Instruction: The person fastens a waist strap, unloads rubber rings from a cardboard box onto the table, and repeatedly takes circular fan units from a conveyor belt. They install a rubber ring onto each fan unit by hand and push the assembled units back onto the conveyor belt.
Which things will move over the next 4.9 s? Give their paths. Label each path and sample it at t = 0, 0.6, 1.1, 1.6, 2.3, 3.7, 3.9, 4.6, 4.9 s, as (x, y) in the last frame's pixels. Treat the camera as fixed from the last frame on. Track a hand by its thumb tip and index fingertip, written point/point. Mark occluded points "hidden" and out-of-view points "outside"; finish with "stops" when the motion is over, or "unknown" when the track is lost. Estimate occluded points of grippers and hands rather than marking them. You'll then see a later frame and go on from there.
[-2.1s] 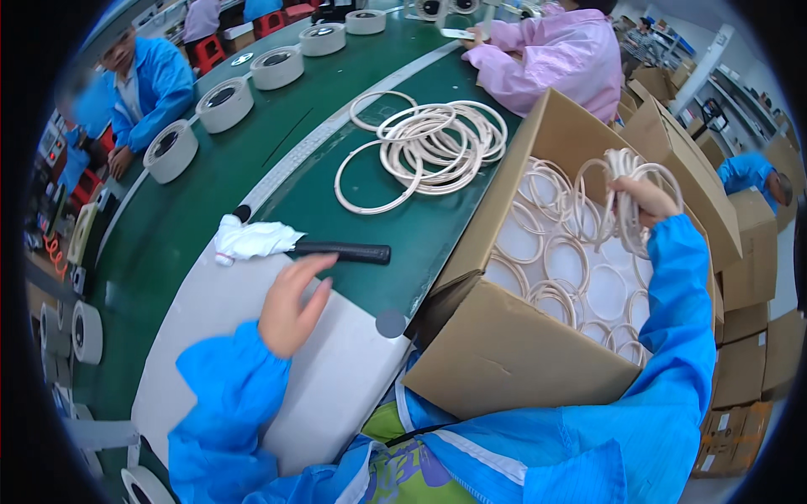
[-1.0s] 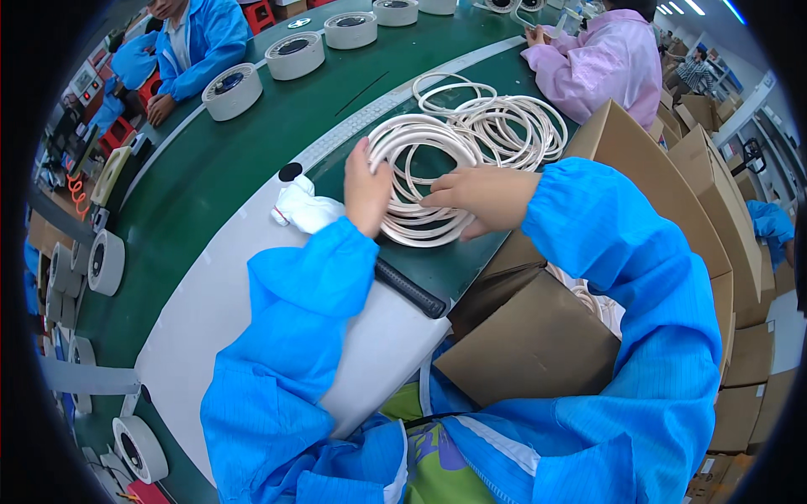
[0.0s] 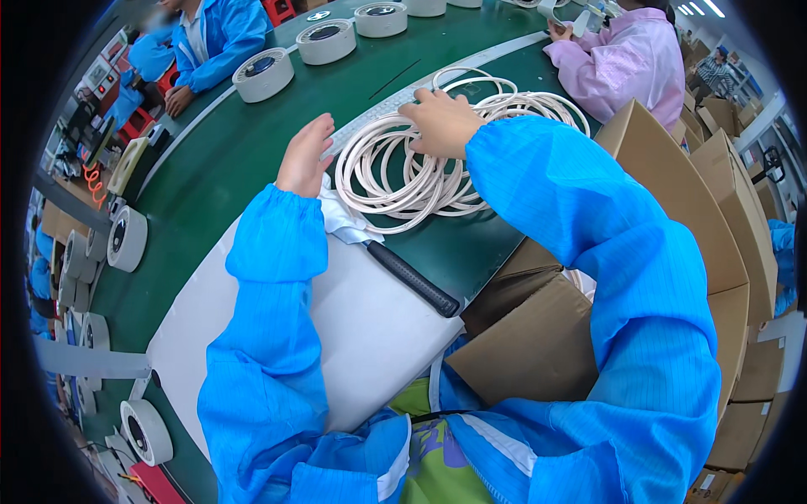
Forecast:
round white fan unit with black center: (126, 238) (126, 238) (132, 224) (141, 232) (222, 331) (205, 335) (213, 331) (119, 247) (119, 247)
round white fan unit with black center: (95, 340) (95, 340) (95, 340) (95, 340) (95, 340) (95, 340) (95, 340) (95, 340) (96, 314)
cream rubber ring: hidden hidden hidden (175, 154) (231, 312) (205, 335) (212, 331) (109, 245) (109, 245)
cream rubber ring: hidden hidden hidden hidden hidden hidden hidden (341, 137) (248, 309)
left hand: (330, 121)/(327, 120) (241, 199)/(241, 181) (166, 222)/(143, 203) (169, 243)/(147, 216) (174, 350)/(186, 322) (205, 373)/(151, 341) (271, 390)/(231, 361) (128, 270)/(100, 260) (129, 294)/(106, 285)
right hand: (421, 146)/(410, 115) (390, 165)/(389, 149) (417, 189)/(397, 169) (191, 78)/(198, 73) (214, 261)/(212, 253) (243, 196)/(241, 143) (397, 141)/(415, 106) (380, 122)/(371, 114) (290, 320)/(276, 323)

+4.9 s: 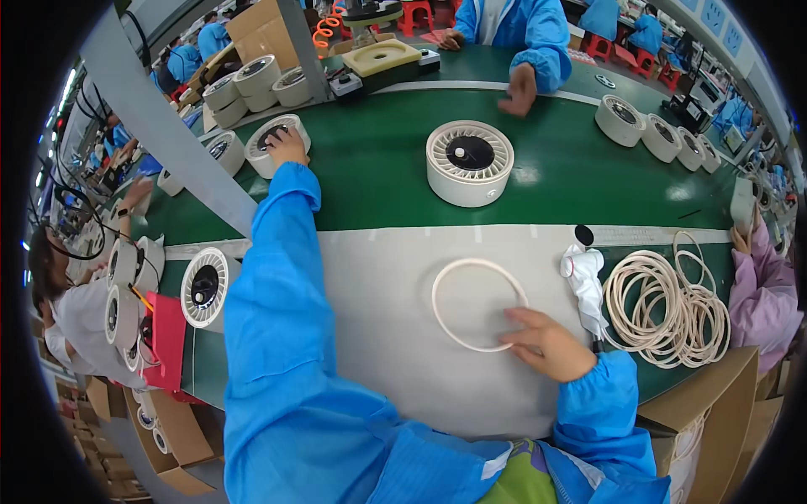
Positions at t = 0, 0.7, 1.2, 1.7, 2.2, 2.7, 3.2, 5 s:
round white fan unit with black center: (277, 145) (419, 321) (432, 323) (436, 322) (442, 321) (450, 322) (443, 305) (480, 120)
cream rubber ring: (480, 305) (507, 277) (431, 315) (437, 317) (443, 318) (450, 322) (441, 305) (473, 103)
left hand: (307, 157)/(291, 127) (399, 354)/(406, 320) (363, 266)/(391, 261) (385, 275)/(398, 263) (410, 283)/(415, 256) (419, 279)/(409, 235) (415, 362)/(440, 342) (338, 171)/(319, 140)
right hand: (521, 347)/(509, 340) (564, 271)/(559, 250) (490, 291)/(482, 271) (499, 299)/(493, 276) (459, 279)/(455, 249) (462, 276)/(469, 227) (628, 313)/(639, 284) (668, 304)/(673, 296)

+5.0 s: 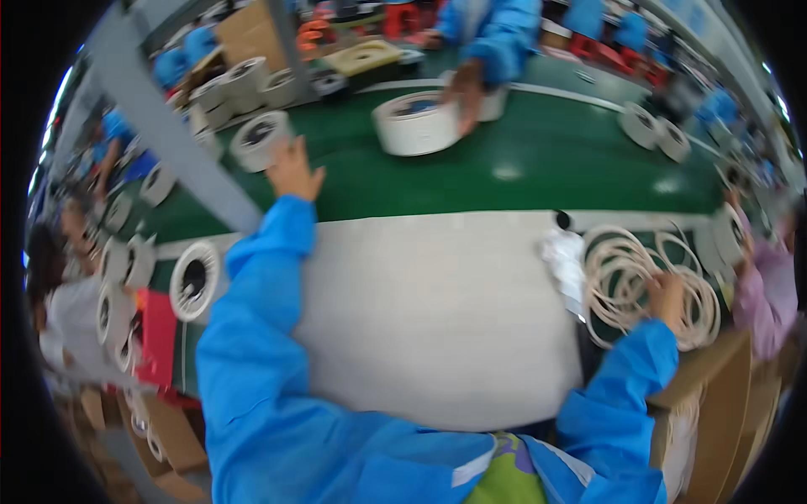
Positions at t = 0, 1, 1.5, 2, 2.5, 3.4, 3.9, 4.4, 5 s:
round white fan unit with black center: (262, 140) (436, 302) (441, 311) (443, 312) (444, 319) (408, 133) (341, 48) stops
cream rubber ring: hidden (486, 281) (441, 308) (444, 312) (443, 320) (406, 125) (347, 28) stops
left hand: (309, 173)/(289, 143) (404, 358)/(429, 317) (395, 282)/(400, 255) (427, 274)/(432, 245) (429, 279)/(426, 234) (411, 180)/(425, 141) (179, 77)/outside (121, 306)/(129, 245) unknown
right hand: (646, 278)/(651, 271) (546, 265)/(537, 244) (493, 283)/(488, 260) (455, 276)/(451, 248) (456, 280)/(456, 234) (658, 260)/(663, 252) unknown

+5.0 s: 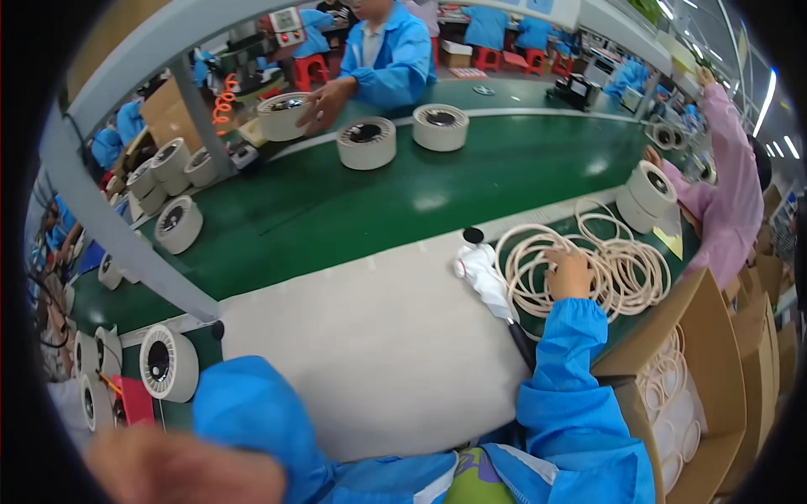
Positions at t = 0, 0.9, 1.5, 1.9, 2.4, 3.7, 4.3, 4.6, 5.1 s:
round white fan unit with black center: (178, 224) (178, 224) (178, 224) (178, 224) (196, 212) (352, 335) (356, 335) stops
cream rubber ring: hidden (427, 299) (410, 291) (445, 282) (408, 335) (353, 330) (357, 335) stops
right hand: (551, 264)/(548, 251) (466, 296)/(447, 281) (458, 288)/(442, 277) (490, 261)/(478, 242) (438, 309)/(444, 310) (408, 300)/(399, 285) (375, 301)/(371, 276) (369, 310)/(362, 277) (427, 254)/(437, 213)

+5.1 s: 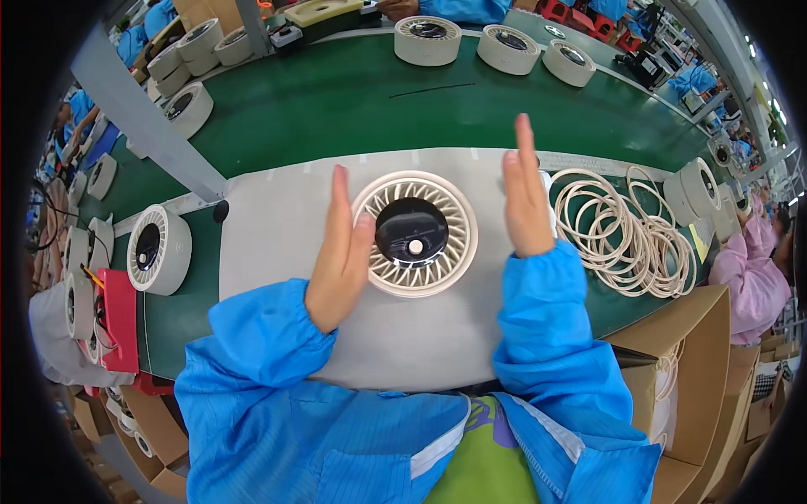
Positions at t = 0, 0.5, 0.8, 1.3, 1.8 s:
round white fan unit with black center: (412, 233) (409, 237) (421, 249) (429, 252) (434, 253)
cream rubber ring: (412, 233) (409, 237) (421, 249) (429, 252) (434, 253)
left hand: (363, 212)/(345, 163) (416, 203)/(426, 163) (416, 207)/(426, 183) (416, 208)/(423, 182) (410, 203)/(407, 149)
right hand: (508, 159)/(525, 122) (440, 220)/(452, 178) (446, 216)/(443, 182) (448, 221)/(448, 189) (478, 206)/(481, 162)

